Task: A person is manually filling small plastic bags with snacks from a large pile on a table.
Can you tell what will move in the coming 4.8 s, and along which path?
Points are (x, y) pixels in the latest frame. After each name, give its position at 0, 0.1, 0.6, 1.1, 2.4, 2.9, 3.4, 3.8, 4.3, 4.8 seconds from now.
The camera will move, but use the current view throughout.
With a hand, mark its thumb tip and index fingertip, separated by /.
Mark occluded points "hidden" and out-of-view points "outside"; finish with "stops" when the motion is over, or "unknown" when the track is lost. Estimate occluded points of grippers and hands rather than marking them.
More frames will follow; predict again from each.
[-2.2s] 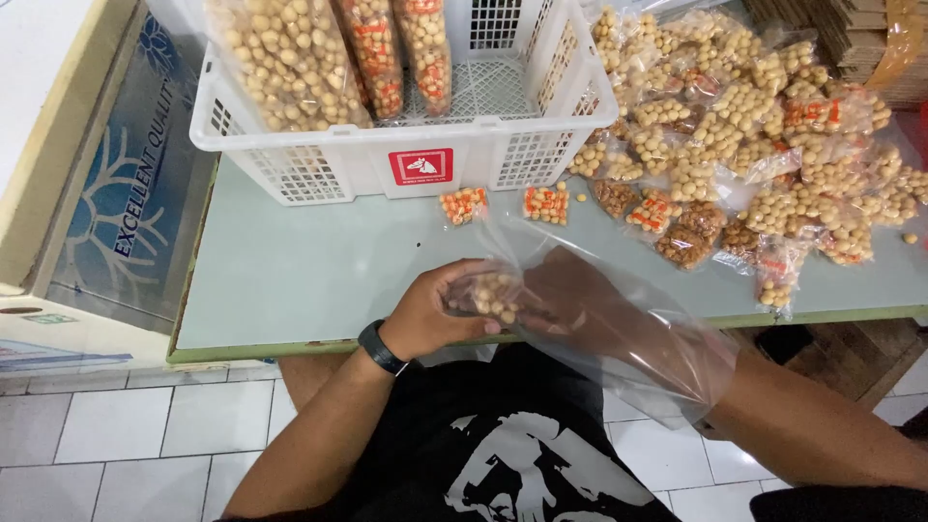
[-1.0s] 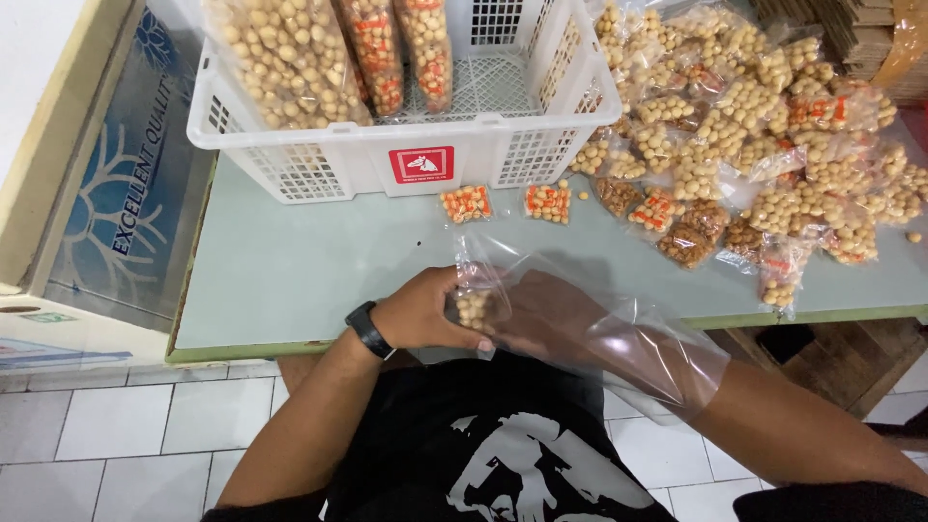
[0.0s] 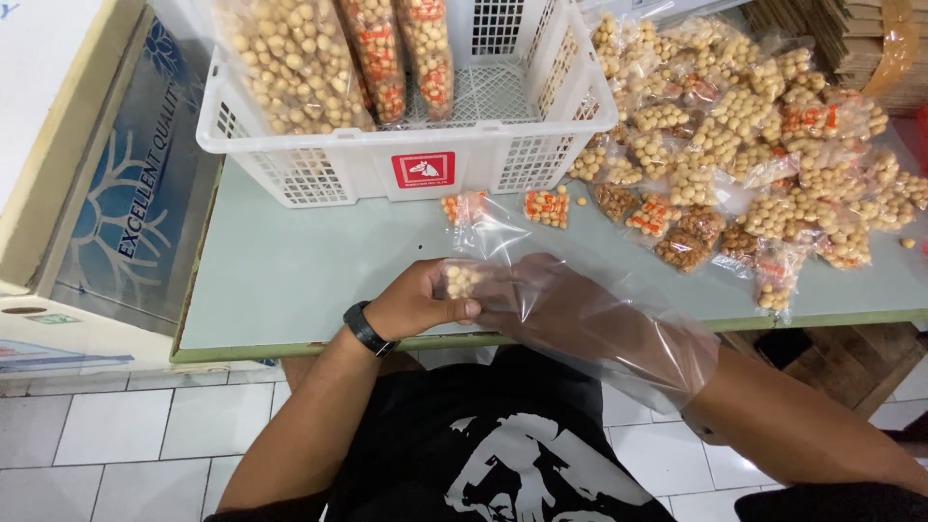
small packet of round beige snacks: (463, 281) (464, 282) (466, 294) (463, 298) (466, 290) (471, 284) (468, 297) (467, 301) (463, 296) (465, 291)
left hand: (481, 310)/(491, 275) (481, 309)/(491, 270) (489, 339)/(492, 271) (488, 340)/(484, 255) (498, 323)/(486, 250) (500, 330)/(481, 245) (506, 337)/(494, 238) (496, 335)/(492, 242) (494, 325)/(495, 248) (492, 330)/(492, 270)
right hand: (493, 336)/(491, 297) (512, 342)/(494, 301) (483, 313)/(482, 286) (479, 316)/(467, 283) (491, 306)/(467, 291) (501, 281)/(492, 266) (492, 317)/(479, 279) (497, 318)/(479, 304) (501, 317)/(479, 301) (501, 310)/(488, 289)

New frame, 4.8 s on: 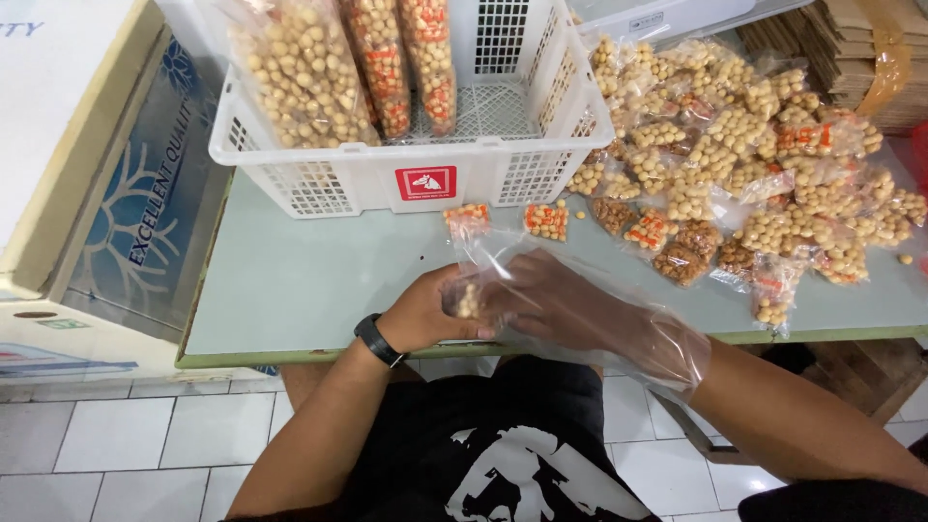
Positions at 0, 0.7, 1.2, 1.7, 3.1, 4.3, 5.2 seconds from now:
long clear plastic bag: (577, 307) (576, 311) (576, 302) (572, 290) (592, 312) (572, 312) (551, 266)
small packet of round beige snacks: (465, 300) (474, 316) (469, 307) (468, 299) (480, 302) (463, 303) (440, 275)
left hand: (491, 339)/(492, 280) (494, 362)/(494, 253) (488, 351)/(483, 266) (477, 322)/(483, 252) (489, 289)/(498, 268) (475, 336)/(481, 281) (450, 296)/(452, 253)
right hand: (499, 319)/(487, 299) (505, 318)/(476, 297) (499, 331)/(480, 289) (561, 337)/(517, 280) (515, 339)/(498, 312) (489, 308)/(510, 310) (722, 166)/(721, 150)

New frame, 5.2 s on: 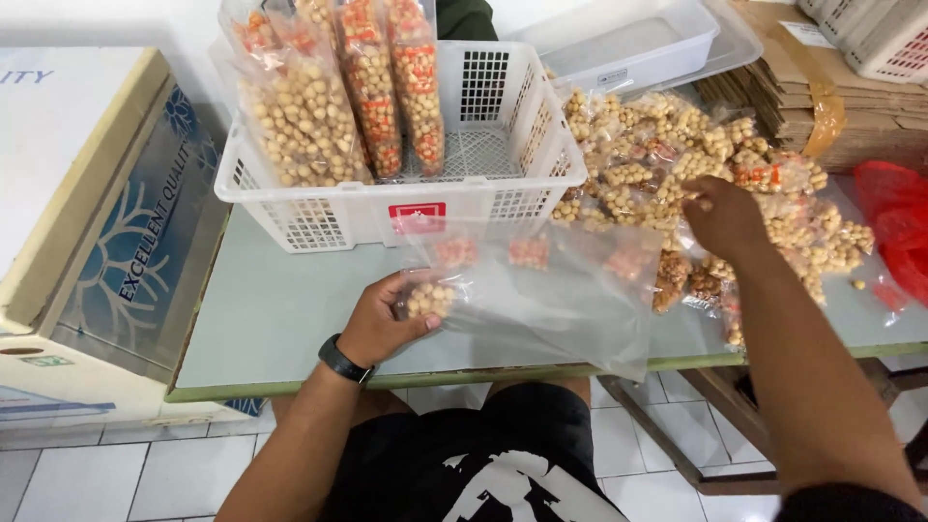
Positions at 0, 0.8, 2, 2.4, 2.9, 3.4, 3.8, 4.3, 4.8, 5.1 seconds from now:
long clear plastic bag: (534, 290) (537, 289) (549, 300) (544, 304) (538, 318) (531, 328) (530, 328) (530, 328) (535, 333) (523, 335)
small packet of round beige snacks: (429, 300) (434, 301) (435, 309) (429, 312) (431, 314) (431, 316) (434, 325) (438, 336) stops
small packet of round beige snacks: (710, 171) (739, 155) (479, 296) (438, 297) (438, 305) (434, 308) (430, 309) (439, 304) (431, 313) (427, 304)
left hand: (440, 320)/(440, 280) (445, 323)/(446, 281) (455, 337)/(445, 281) (455, 339)/(443, 275) (457, 342)/(447, 280) (453, 337)/(449, 290) (459, 337)/(457, 283) (449, 321)/(454, 276) (445, 315)/(456, 282) (441, 316)/(451, 279)
right hand: (684, 199)/(682, 185) (773, 153)/(750, 158) (503, 311)/(489, 298) (466, 315)/(441, 300) (451, 319)/(427, 282) (456, 321)/(432, 300) (456, 320)/(452, 311) (521, 353)/(471, 317) (462, 324)/(436, 306) (507, 376)/(451, 329)

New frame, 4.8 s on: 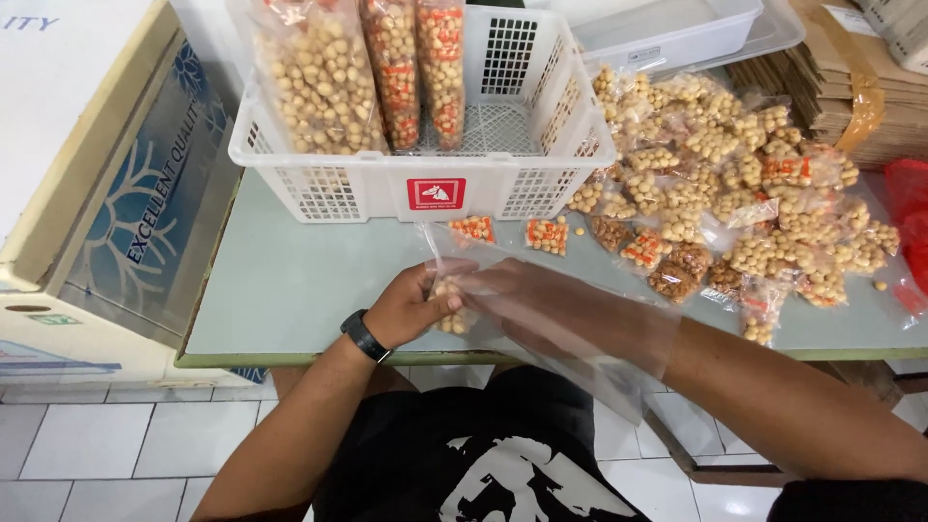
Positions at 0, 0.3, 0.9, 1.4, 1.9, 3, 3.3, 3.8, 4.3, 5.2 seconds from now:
long clear plastic bag: (551, 319) (544, 322) (540, 299) (543, 300) (535, 296) (542, 284) (542, 296) (538, 301) (534, 295) (539, 302)
small packet of round beige snacks: (452, 319) (448, 316) (448, 309) (449, 307) (443, 304) (439, 303) (444, 306) stops
small packet of round beige snacks: (447, 293) (445, 284) (446, 276) (445, 276) (438, 274) (440, 277) (446, 280) stops
small packet of round beige snacks: hidden (741, 187) (741, 184) (745, 141) (825, 189) (474, 256) (458, 251) (466, 250) (453, 248) (442, 254)
left hand: (461, 296)/(473, 263) (458, 297)/(469, 259) (452, 290)/(465, 252) (455, 291)/(465, 255) (446, 286)/(458, 251) (428, 255)/(452, 247) (445, 272)/(449, 255) (437, 265)/(448, 249) (436, 263)/(449, 251) (439, 271)/(453, 243)
right hand: (476, 306)/(450, 286) (530, 363)/(475, 312) (711, 210)/(711, 176) (762, 168)/(764, 141) (816, 207)/(831, 210) (512, 282)/(527, 288) (491, 307)/(488, 280) (494, 319)/(465, 294) (496, 317)/(476, 289) (481, 304)/(449, 274)

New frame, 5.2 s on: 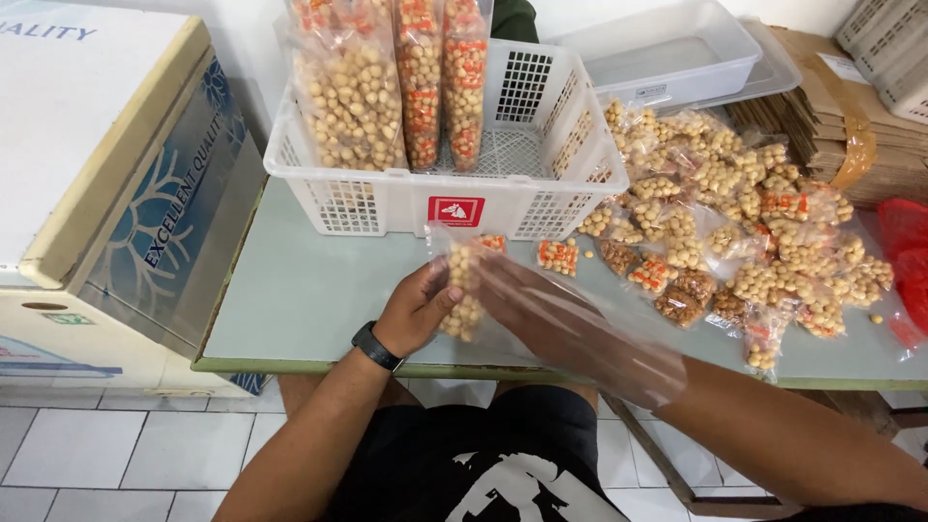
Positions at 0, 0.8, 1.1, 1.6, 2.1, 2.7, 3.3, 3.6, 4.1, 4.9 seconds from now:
long clear plastic bag: (554, 316) (552, 305) (556, 309) (552, 310) (553, 308) (542, 304) (577, 295) (582, 310) (551, 278) (566, 290)
small packet of round beige snacks: (461, 322) (470, 307) (465, 306) (462, 311) (461, 315) (452, 318) (480, 308) (486, 329) (473, 315) (478, 318)
small packet of round beige snacks: (465, 265) (467, 266) (468, 270) (469, 281) (471, 291) (452, 287) (480, 281) (477, 297) (464, 274) (473, 280)
left hand: (458, 282)/(472, 256) (480, 321)/(468, 242) (482, 330)/(470, 242) (473, 311)/(467, 242) (478, 314)/(470, 241) (464, 303)/(455, 233) (481, 300)/(485, 268) (497, 301)/(501, 274) (467, 292)/(477, 262) (480, 297)/(487, 266)
right hand: (498, 315)/(469, 285) (506, 310)/(465, 270) (488, 319)/(465, 264) (509, 312)/(478, 288) (486, 308)/(476, 275) (475, 305)/(449, 262) (505, 288)/(476, 252) (513, 314)/(468, 276) (808, 165)/(776, 178) (766, 163)/(787, 166)

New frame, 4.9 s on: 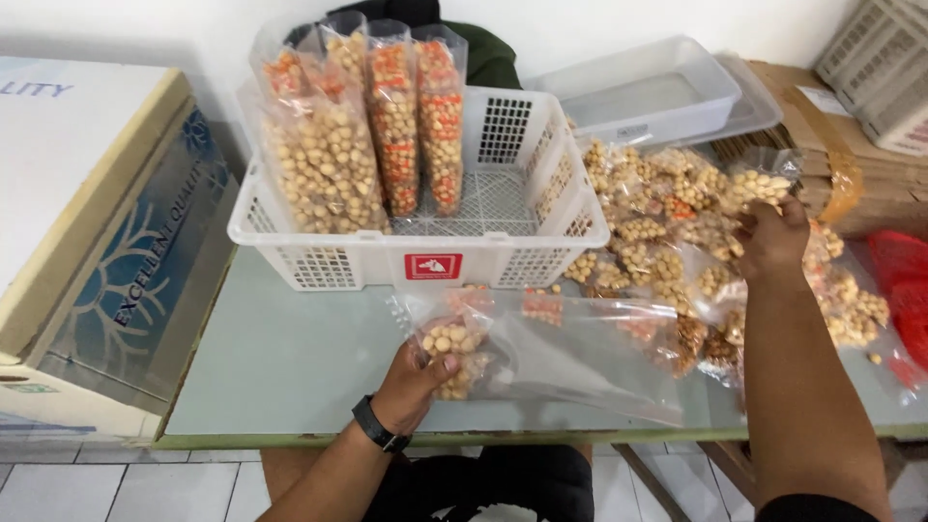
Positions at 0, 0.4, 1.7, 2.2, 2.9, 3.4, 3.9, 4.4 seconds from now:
long clear plastic bag: (548, 348) (540, 348) (553, 368) (558, 374) (566, 381) (606, 414) (585, 391) (582, 405)
small packet of round beige snacks: (457, 380) (456, 379) (463, 387) (463, 388) (463, 396) (489, 419) hidden hidden
small packet of round beige snacks: (451, 339) (448, 338) (452, 351) (451, 354) (455, 360) hidden hidden hidden
small packet of round beige snacks: (758, 188) (726, 216) (610, 370) (506, 340) (478, 342) (509, 376) (479, 361) (482, 370)
left hand: (457, 360)/(467, 321) (455, 362)/(463, 321) (461, 383)/(465, 327) (476, 385)/(469, 319) (444, 360)/(476, 316) (464, 380)/(485, 322) (504, 424)/(494, 331) (483, 426)/(493, 341)
right hand: (751, 203)/(773, 207) (738, 223)/(752, 219) (685, 380)/(643, 339) (575, 348)/(539, 343) (516, 343)/(504, 382) (537, 377)/(534, 412) (520, 340)/(496, 385) (601, 451)/(558, 380)

